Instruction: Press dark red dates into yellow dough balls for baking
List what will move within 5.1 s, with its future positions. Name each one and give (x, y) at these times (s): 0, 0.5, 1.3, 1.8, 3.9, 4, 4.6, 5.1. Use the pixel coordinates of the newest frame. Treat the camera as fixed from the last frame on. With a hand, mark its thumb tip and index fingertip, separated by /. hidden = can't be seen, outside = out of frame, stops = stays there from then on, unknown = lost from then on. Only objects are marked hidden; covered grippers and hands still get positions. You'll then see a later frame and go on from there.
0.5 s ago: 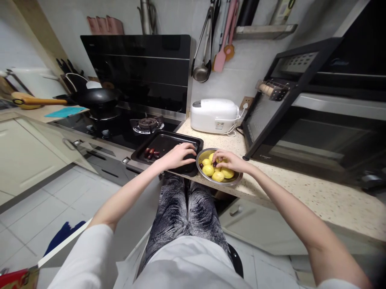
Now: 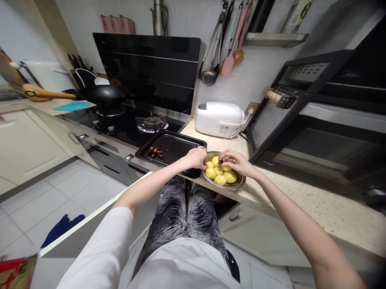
stainless steel bowl: (223, 170) (223, 170) (223, 170) (223, 170) (179, 146) (180, 143) (217, 142) (221, 167)
left hand: (204, 168)/(204, 167) (147, 149)/(148, 148) (148, 153)/(153, 149) (169, 153)/(173, 148) unknown
right hand: (221, 164)/(220, 162) (176, 148)/(176, 146) (160, 138)/(158, 139) (234, 160)/(234, 158) (175, 153)/(170, 141) (181, 149)/(176, 136) (233, 141)/(233, 137) (237, 164)/(237, 169)

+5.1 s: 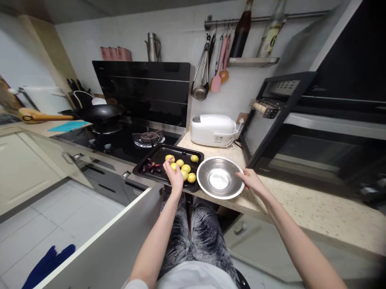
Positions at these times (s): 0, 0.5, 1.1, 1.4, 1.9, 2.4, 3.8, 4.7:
stainless steel bowl: (220, 177) (219, 184) (223, 186) stops
yellow dough ball: hidden (177, 167) (211, 171) (218, 174) (217, 180) (217, 178) (226, 182) (226, 185)
yellow dough ball: hidden hidden (182, 177) (182, 177) (182, 177) (186, 174) (228, 174) (234, 172)
left hand: (176, 166)/(173, 158) (178, 167)/(177, 159) (219, 172)/(210, 157) (217, 173)/(210, 159) (213, 181)/(215, 174) (191, 179)/(195, 173) (224, 183)/(219, 177) (194, 180)/(193, 173)
right hand: (235, 173)/(235, 178) (230, 179)/(236, 185) (214, 176)/(207, 165) (219, 178)/(213, 171) (220, 185)/(213, 176) (219, 182)/(213, 174) (228, 188)/(222, 180) (230, 188)/(224, 182)

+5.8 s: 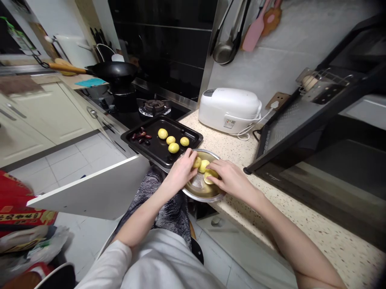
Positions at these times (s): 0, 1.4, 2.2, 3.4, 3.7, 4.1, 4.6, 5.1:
yellow dough ball: (197, 162) (196, 183) stops
yellow dough ball: (174, 148) (174, 148) (188, 160) (189, 170) stops
yellow dough ball: (185, 141) (185, 141) (185, 141) (185, 141) (184, 142) (183, 143) (192, 148) (210, 166)
left hand: (194, 167)/(198, 160) (175, 154)/(177, 144) (189, 167)/(192, 155) (181, 150)/(187, 143) (183, 147)/(193, 140) (178, 146)/(186, 144) (195, 153)/(195, 146) (210, 169)/(218, 164)
right hand: (207, 176)/(207, 173) (209, 177)/(208, 173) (209, 177)/(207, 173) (209, 178)/(206, 172) (209, 178)/(206, 172) (209, 178)/(206, 171) (210, 180)/(207, 171) (217, 181)/(216, 175)

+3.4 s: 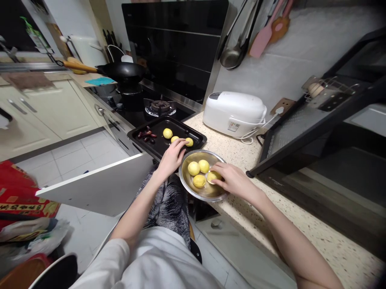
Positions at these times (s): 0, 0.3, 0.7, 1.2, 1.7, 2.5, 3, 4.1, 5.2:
yellow dough ball: (189, 142) (188, 143) (187, 143) (197, 148) (214, 167) (212, 170) stops
yellow dough ball: (174, 140) (174, 140) (174, 140) (174, 140) (174, 140) (174, 140) (174, 140) (176, 140) (191, 172)
left hand: (186, 150)/(192, 144) (187, 147)/(197, 141) (182, 146)/(190, 144) (199, 153)/(200, 147) (213, 170)/(222, 166) (204, 169)/(207, 169) (203, 169)/(211, 165) (173, 145)/(181, 136) (195, 179)/(198, 169)
right hand: (211, 179)/(209, 173) (212, 179)/(209, 173) (211, 179)/(209, 172) (213, 181)/(210, 172) (220, 182)/(219, 177) (214, 184)/(214, 174) (212, 182)/(213, 169) (217, 185)/(211, 170) (206, 188)/(198, 178)

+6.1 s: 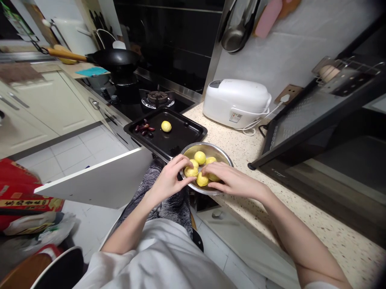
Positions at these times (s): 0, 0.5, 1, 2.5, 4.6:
yellow dough ball: (203, 179) (203, 179) (203, 179) (213, 183) (211, 181)
yellow dough ball: (191, 171) (195, 177) (195, 176) (201, 179) (201, 180)
left hand: (197, 176)/(194, 171) (196, 179)/(200, 176) (196, 179)/(203, 171) (199, 181)/(204, 177) unknown
right hand: (207, 184)/(201, 179) (206, 185)/(200, 180) (210, 182)/(199, 178) (216, 184)/(208, 181) (215, 171)/(211, 169)

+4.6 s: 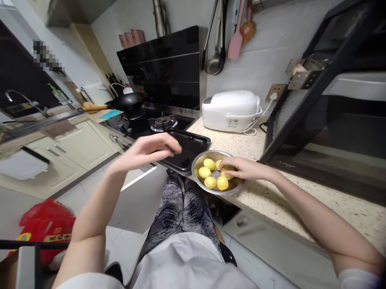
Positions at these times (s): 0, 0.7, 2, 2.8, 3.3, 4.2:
yellow dough ball: hidden (184, 143) (217, 169) (219, 170) stops
right hand: (224, 173)/(220, 172) (226, 167)/(222, 167) (218, 174)/(215, 165) (226, 176)/(217, 165) (233, 179)/(220, 167) (229, 178)/(228, 170)

